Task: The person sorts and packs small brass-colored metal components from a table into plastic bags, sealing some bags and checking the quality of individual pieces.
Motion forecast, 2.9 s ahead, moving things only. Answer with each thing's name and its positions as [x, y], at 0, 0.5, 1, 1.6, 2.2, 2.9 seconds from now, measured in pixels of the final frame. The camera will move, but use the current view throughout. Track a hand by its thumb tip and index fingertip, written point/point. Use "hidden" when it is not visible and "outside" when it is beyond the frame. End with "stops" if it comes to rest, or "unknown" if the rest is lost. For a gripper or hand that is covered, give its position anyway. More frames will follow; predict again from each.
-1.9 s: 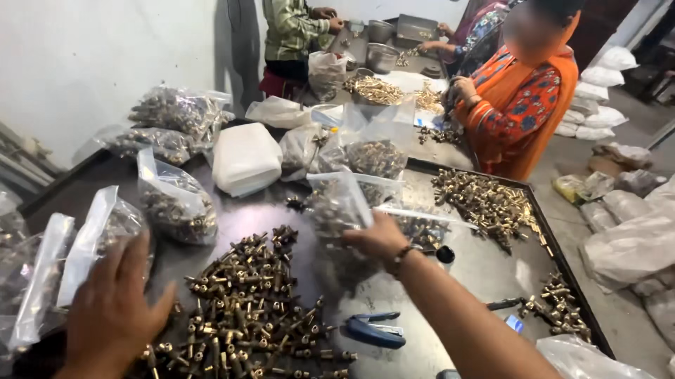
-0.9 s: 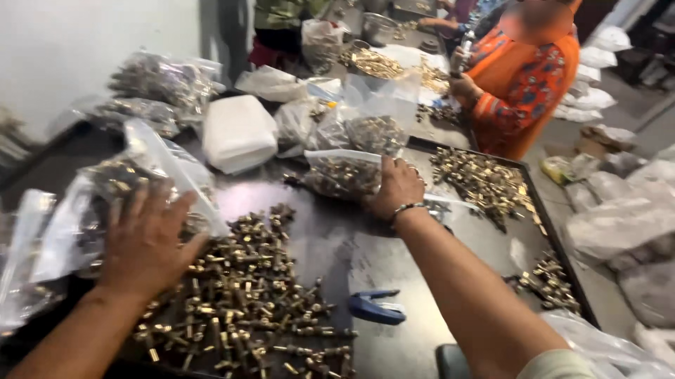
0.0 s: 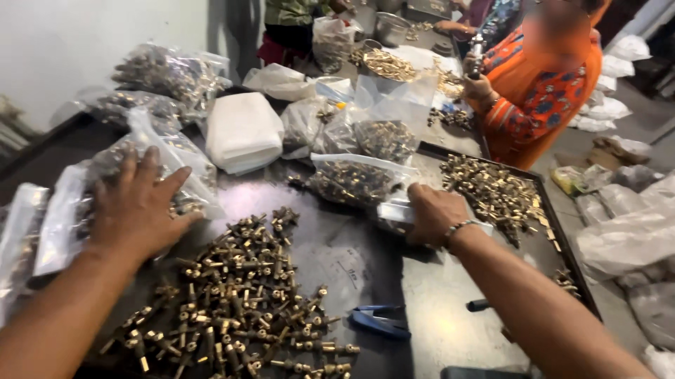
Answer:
sealed plastic bag of brass parts: [146, 174] [122, 193] [122, 193] [122, 193] [122, 193] hidden
sealed plastic bag of brass parts: [413, 217] [198, 233] [21, 192] [4, 187] outside outside
sealed plastic bag of brass parts: [355, 180] [355, 180] [355, 180] [320, 181] [239, 190] [64, 140]
left hand: [196, 219]/[188, 170] [244, 241]/[188, 180] [105, 204]/[32, 156] [97, 201]/[44, 164] [93, 202]/[37, 162] [79, 201]/outside
right hand: [411, 238]/[416, 199] [273, 199]/[288, 161] [294, 178]/[314, 146] [346, 216]/[357, 172] [257, 202]/[266, 184] [63, 153]/[137, 99]

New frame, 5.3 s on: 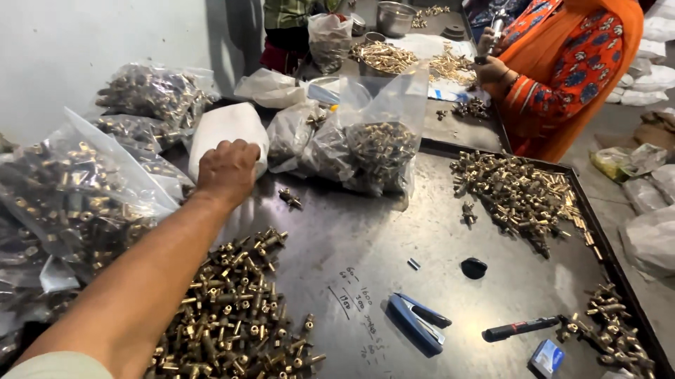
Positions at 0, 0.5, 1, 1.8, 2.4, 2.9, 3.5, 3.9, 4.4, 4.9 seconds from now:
blue stapler: [419, 322] [419, 322] [419, 322] [419, 322] [419, 322] [413, 247] [328, 221] [322, 261] stops
clear open plastic bag: hidden hidden [241, 155] [347, 288] [452, 361] [481, 372] [421, 378] outside outside [456, 354]
flat clear plastic bag: hidden hidden hidden [330, 247] [339, 248] [348, 256] [340, 235] [320, 280] stops
left hand: [252, 169]/[255, 159] [254, 159]/[251, 150] [249, 127]/[240, 127] [312, 171]/[316, 187] [352, 302]/[336, 252] [415, 299]/[411, 274] [329, 258]/[336, 240] outside outside/[504, 362] [366, 326]/[385, 333]

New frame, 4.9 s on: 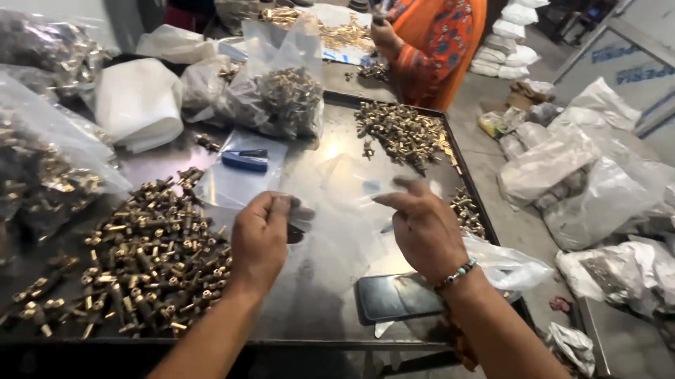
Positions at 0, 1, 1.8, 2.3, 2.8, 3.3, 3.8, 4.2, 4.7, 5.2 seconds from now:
clear open plastic bag: [343, 205] [364, 192] [329, 269] [341, 257] [314, 265] [361, 254] [348, 251] [347, 252] [356, 252] [349, 261]
handful of brass fittings: hidden hidden hidden hidden [232, 258] [277, 293] [277, 293] [277, 293] [277, 289] [272, 280]
left hand: [285, 194]/[299, 203] [211, 278]/[202, 235] [307, 271]/[303, 243] [291, 270]/[297, 250] [236, 290]/[240, 249] [240, 311]/[247, 285] [260, 257]/[276, 244] [258, 280]/[258, 251] [283, 286]/[262, 254] [288, 286]/[282, 276]
right hand: [397, 214]/[375, 198] [358, 249]/[343, 210] [337, 264]/[339, 257] [356, 275]/[334, 254] [318, 294]/[316, 248] [348, 285]/[378, 243] [344, 284]/[373, 240] [344, 284]/[372, 239] [350, 283]/[382, 239] [343, 283]/[351, 228]

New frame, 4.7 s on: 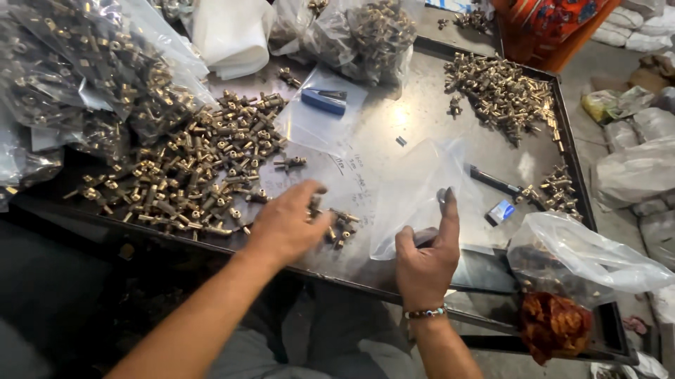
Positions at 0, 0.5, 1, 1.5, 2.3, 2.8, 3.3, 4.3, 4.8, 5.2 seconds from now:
clear open plastic bag: [420, 200] [413, 208] [389, 207] [409, 188] [416, 191] stops
handful of brass fittings: [333, 223] [330, 213] [371, 211] [394, 203] [399, 202] stops
handful of brass fittings: hidden hidden hidden hidden [323, 190] [323, 190] [323, 190] [323, 190] [327, 193] [333, 213]
left hand: [338, 223]/[321, 188] [344, 223]/[337, 213] [362, 185]/[356, 154] [275, 195]/[276, 151] [285, 180]/[289, 153] [268, 143]/[278, 134] [272, 164]/[280, 147] [313, 161]/[306, 158] [332, 162]/[327, 155] [332, 185]/[343, 166]
right hand: [408, 230]/[451, 191] [402, 229]/[421, 173] [376, 231]/[396, 166] [416, 211]/[455, 158] [423, 217]/[462, 165] [426, 221]/[462, 171] [427, 220]/[462, 170] [431, 219]/[463, 163] stops

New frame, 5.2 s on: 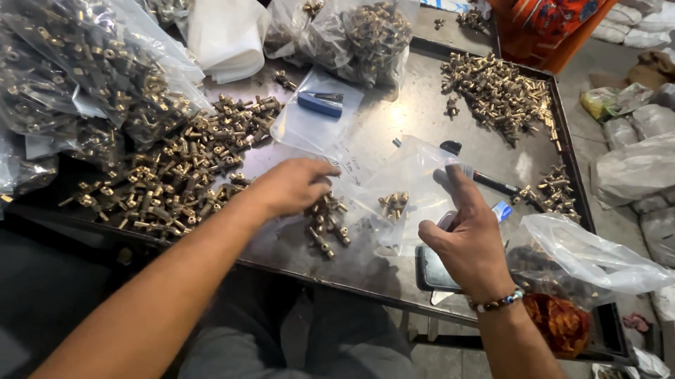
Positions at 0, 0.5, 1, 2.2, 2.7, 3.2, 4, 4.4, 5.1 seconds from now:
clear open plastic bag: [407, 194] [402, 198] [394, 197] [391, 201] [393, 203] [390, 200] [395, 202] stops
handful of brass fittings: [393, 205] [393, 212] [392, 214] [381, 212] [382, 214] [382, 212] [385, 214] [387, 215] [393, 212]
handful of brass fittings: [326, 218] [338, 231] [308, 211] [386, 201] [388, 205] [387, 203] [391, 208] [393, 209] [398, 207]
handful of brass fittings: hidden hidden hidden [280, 228] [294, 232] [297, 230] [299, 229] [304, 229] [323, 245]
left hand: [325, 191]/[335, 171] [348, 255]/[357, 218] [333, 183]/[328, 197] [267, 256]/[276, 197] [234, 234]/[231, 198] [270, 226]/[277, 209] [282, 220]/[286, 192] [294, 224]/[294, 201] [322, 257]/[326, 229]
right hand: [424, 224]/[452, 166] [424, 228]/[432, 159] [417, 229]/[419, 159] [401, 236]/[432, 185] [402, 235]/[438, 181] [401, 234]/[440, 180] [403, 234]/[437, 178] [404, 233]/[442, 178] [411, 231]/[441, 173]

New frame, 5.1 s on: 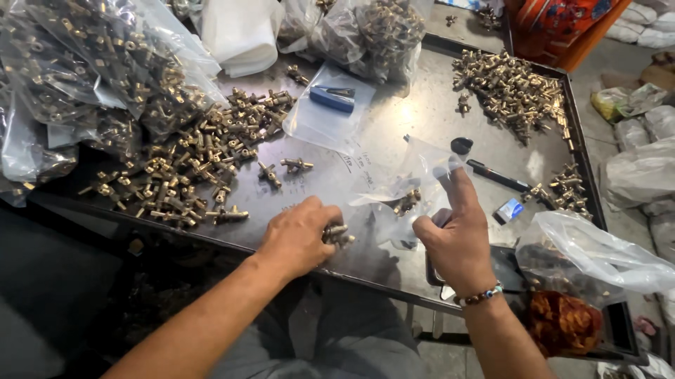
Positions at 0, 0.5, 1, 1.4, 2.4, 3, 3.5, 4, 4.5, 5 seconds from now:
clear open plastic bag: [411, 192] [414, 191] [414, 190] [411, 191] [434, 198] [425, 176] [402, 206] [399, 201] stops
handful of brass fittings: [405, 201] [407, 200] [406, 199] [407, 200] hidden [412, 200] [399, 203] [391, 200] stops
handful of brass fittings: [409, 197] [412, 195] [412, 193] [413, 196] hidden [411, 187] [402, 197] [393, 193] stops
handful of brass fittings: [334, 234] [313, 216] [314, 207] [319, 201] [440, 164] [416, 211] [396, 210] [388, 206] stops
handful of brass fittings: hidden hidden hidden hidden hidden hidden [239, 156] [297, 201] stops
left hand: [333, 246]/[337, 218] [314, 201]/[324, 194] [298, 167]/[323, 186] [351, 211]/[337, 197] [453, 182]/[447, 148] [391, 139]/[390, 134] [235, 170]/[244, 143] [263, 201]/[274, 163] [250, 196]/[256, 173] [272, 223]/[277, 211]
right hand: [422, 220]/[454, 163] [424, 222]/[456, 163] [427, 220]/[456, 163] [424, 219]/[455, 154] [438, 214]/[460, 145] [468, 192]/[480, 124] [415, 225]/[441, 166] [415, 224]/[439, 173] stops

